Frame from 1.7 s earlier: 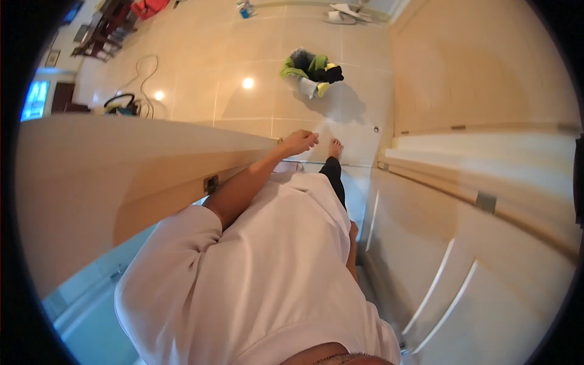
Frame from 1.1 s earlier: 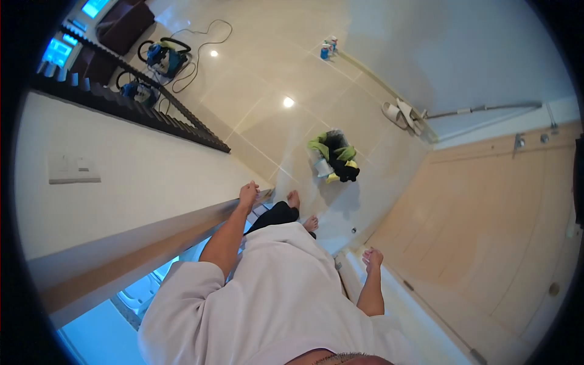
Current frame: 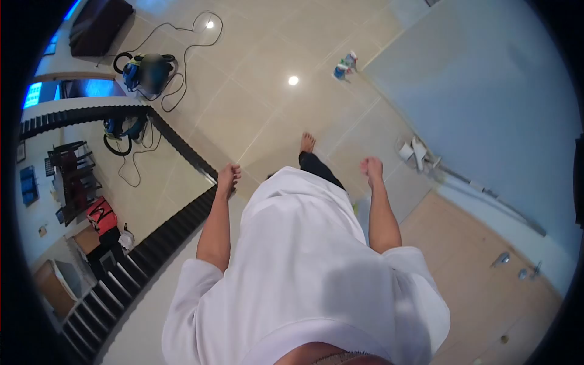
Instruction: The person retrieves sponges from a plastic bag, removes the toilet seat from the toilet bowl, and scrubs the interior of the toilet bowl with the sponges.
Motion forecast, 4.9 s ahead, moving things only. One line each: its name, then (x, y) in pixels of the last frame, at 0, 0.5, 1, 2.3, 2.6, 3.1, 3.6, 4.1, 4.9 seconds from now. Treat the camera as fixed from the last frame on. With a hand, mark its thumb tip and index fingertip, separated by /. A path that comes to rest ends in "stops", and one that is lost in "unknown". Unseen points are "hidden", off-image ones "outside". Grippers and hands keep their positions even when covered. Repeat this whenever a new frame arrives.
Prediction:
left hand: (228, 159)/(239, 164) (245, 124)/(243, 133) outside outside outside outside outside outside unknown
right hand: (368, 156)/(363, 157) (339, 23)/(340, 31) (351, 34)/(350, 36) outside outside outside outside outside unknown

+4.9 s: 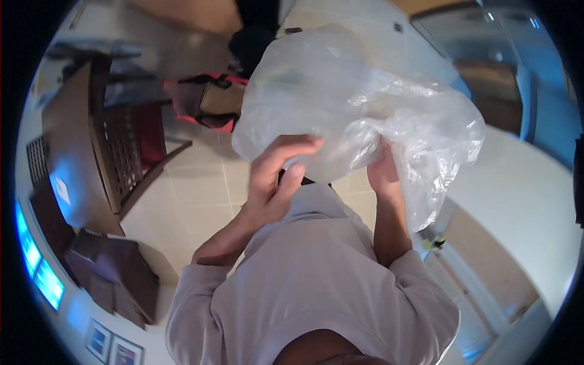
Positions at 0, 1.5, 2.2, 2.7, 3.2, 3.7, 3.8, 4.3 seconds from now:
translucent plastic bag of sponges: (342, 109) (436, 271) (449, 283) (451, 290) (451, 280) (443, 294) stops
left hand: (299, 160)/(309, 136) (430, 263)/(431, 266) (453, 271)/(456, 270) (454, 275)/(454, 271) (444, 270)/(446, 264) (443, 279)/(446, 274) (444, 278)/(446, 274) (442, 277)/(442, 275)
right hand: (373, 142)/(373, 125) (439, 283)/(439, 278) (443, 300)/(442, 296) (446, 307)/(448, 302) (456, 292)/(458, 291) (446, 306)/(447, 304) (445, 310)/(446, 307) (439, 309)/(438, 307)

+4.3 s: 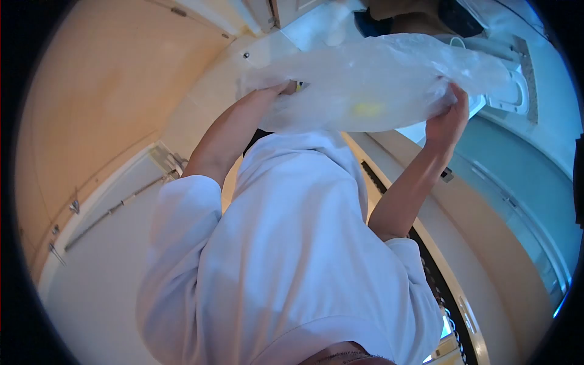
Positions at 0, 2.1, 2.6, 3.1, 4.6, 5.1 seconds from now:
translucent plastic bag of sponges: (365, 87) (309, 82) (312, 82) (311, 75) (300, 73) (300, 64)
left hand: (301, 95)/(299, 65) (296, 64)/(299, 57) (288, 95)/(292, 89) (278, 82)/(280, 80) (287, 74)/(289, 65) (276, 70)/(271, 70)
right hand: (458, 85)/(445, 71) (324, 56)/(325, 52) (315, 64)/(315, 61) (324, 51)/(323, 47) (333, 54)/(331, 51) (331, 54)/(331, 49)

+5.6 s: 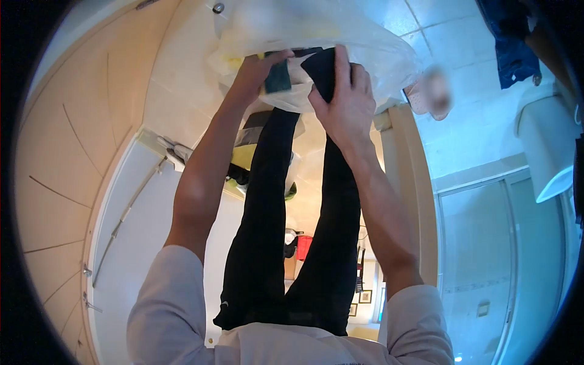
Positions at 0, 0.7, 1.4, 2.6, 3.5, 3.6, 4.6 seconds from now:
translucent plastic bag of sponges: (315, 46) (305, 42) (235, 54) hidden hidden hidden hidden
black scouring sponge: (321, 71) (389, 107) (399, 127) (467, 177) (517, 218) (516, 212) (540, 223)
left hand: (291, 53)/(294, 47) (304, 80)/(293, 32) (151, 130)/(147, 100) unknown
right hand: (317, 90)/(340, 46) (407, 115)/(405, 99) (431, 149)/(427, 139) (497, 220)/(490, 203) (532, 248)/(532, 237) (532, 241)/(531, 230) (554, 242)/(549, 235)

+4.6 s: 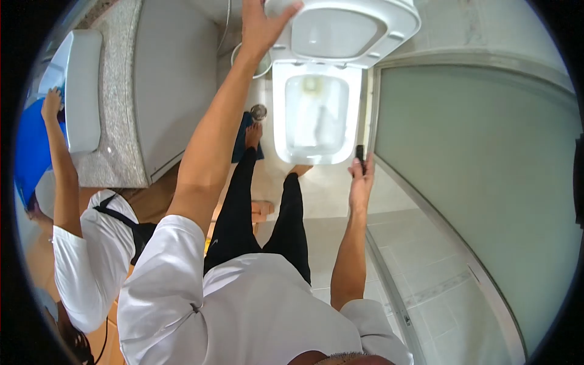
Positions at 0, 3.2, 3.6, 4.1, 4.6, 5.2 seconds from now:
black scouring sponge: (360, 158) hidden hidden hidden (371, 115) (323, 125)

